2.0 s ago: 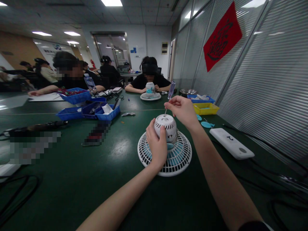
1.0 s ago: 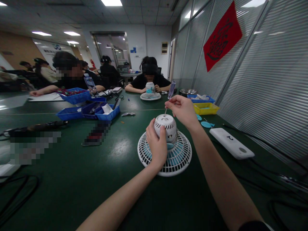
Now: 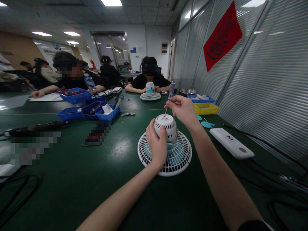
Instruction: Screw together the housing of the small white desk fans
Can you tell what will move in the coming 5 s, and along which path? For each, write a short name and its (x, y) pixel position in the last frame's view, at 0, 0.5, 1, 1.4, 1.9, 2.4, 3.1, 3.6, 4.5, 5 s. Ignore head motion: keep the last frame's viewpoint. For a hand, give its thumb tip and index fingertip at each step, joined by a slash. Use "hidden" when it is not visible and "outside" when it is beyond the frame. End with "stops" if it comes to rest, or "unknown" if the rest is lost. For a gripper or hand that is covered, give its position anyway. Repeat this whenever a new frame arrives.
purple-handled screwdriver: (170, 97) (170, 96) (168, 96) (170, 95) (178, 94) (183, 97) (182, 101) (182, 100) (170, 112) (177, 108)
round teal cap: (169, 146) (169, 146) (169, 146) (169, 146) (169, 146) (169, 146) (165, 141) (148, 117) (154, 122) (163, 115)
left hand: (161, 126)/(155, 120) (160, 126)/(155, 119) (161, 126)/(155, 120) (160, 126)/(155, 120) (159, 125)/(155, 119) (165, 120)/(167, 130) (162, 140)/(162, 143) (147, 116)/(146, 112) (150, 115)/(152, 111) (151, 113)/(157, 115)
right hand: (163, 101)/(167, 105) (166, 101)/(163, 106) (163, 105)/(166, 107) (165, 104)/(164, 107) (169, 99)/(170, 104) (172, 98)/(171, 102) (172, 99)/(170, 104) (174, 105)/(173, 102) (159, 120)/(168, 116) (169, 114)/(176, 112)

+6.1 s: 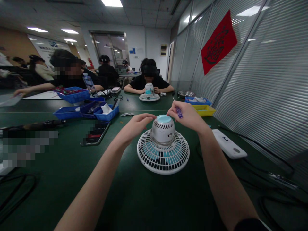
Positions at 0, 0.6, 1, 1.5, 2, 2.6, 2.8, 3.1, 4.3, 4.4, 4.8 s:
small white desk fan: (163, 145) (163, 145) (163, 145) (163, 145) (164, 144) (164, 143) (164, 140) (166, 107) (147, 93) stops
purple-handled screwdriver: (178, 110) (180, 110) (181, 110) (188, 108) (181, 129) (167, 168) (166, 164) (167, 124) (171, 129) stops
round teal cap: (164, 119) (164, 119) (165, 119) (165, 119) (165, 119) (166, 119) (165, 117) (167, 93) (167, 88) stops
left hand: (154, 117)/(159, 120) (156, 120)/(160, 121) (156, 121)/(160, 120) (157, 122)/(159, 120) (155, 121)/(157, 118) (126, 125)/(129, 123) (123, 130)/(127, 128) (124, 129)/(129, 129) (126, 130)/(131, 130) stops
right hand: (169, 113)/(176, 113) (169, 112)/(177, 114) (172, 112)/(179, 115) (173, 107)/(183, 112) (171, 129)/(175, 134) (156, 173)/(158, 165) (156, 167)/(159, 160) (167, 123)/(167, 118) (169, 131)/(167, 132) stops

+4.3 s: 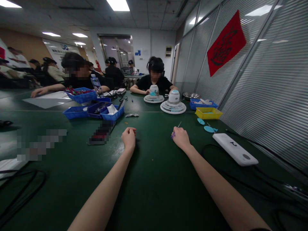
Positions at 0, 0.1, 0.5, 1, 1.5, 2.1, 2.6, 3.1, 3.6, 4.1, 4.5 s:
small white desk fan: (154, 96) (154, 96) (154, 96) (154, 96) (153, 119) (164, 132) stops
purple-handled screwdriver: (176, 132) (176, 131) (176, 132) (175, 131) (175, 131) (188, 127) (180, 127) stops
left hand: (131, 131)/(136, 131) (131, 131)/(136, 131) (131, 131)/(136, 131) (132, 130)/(134, 127) (141, 128)/(141, 126) (139, 130)/(145, 130) (147, 130)/(150, 129) stops
right hand: (174, 133)/(171, 134) (174, 133)/(171, 134) (174, 133)/(171, 134) (174, 133)/(172, 133) (173, 134)/(171, 134) (184, 123)/(183, 128) (175, 126)/(178, 129) stops

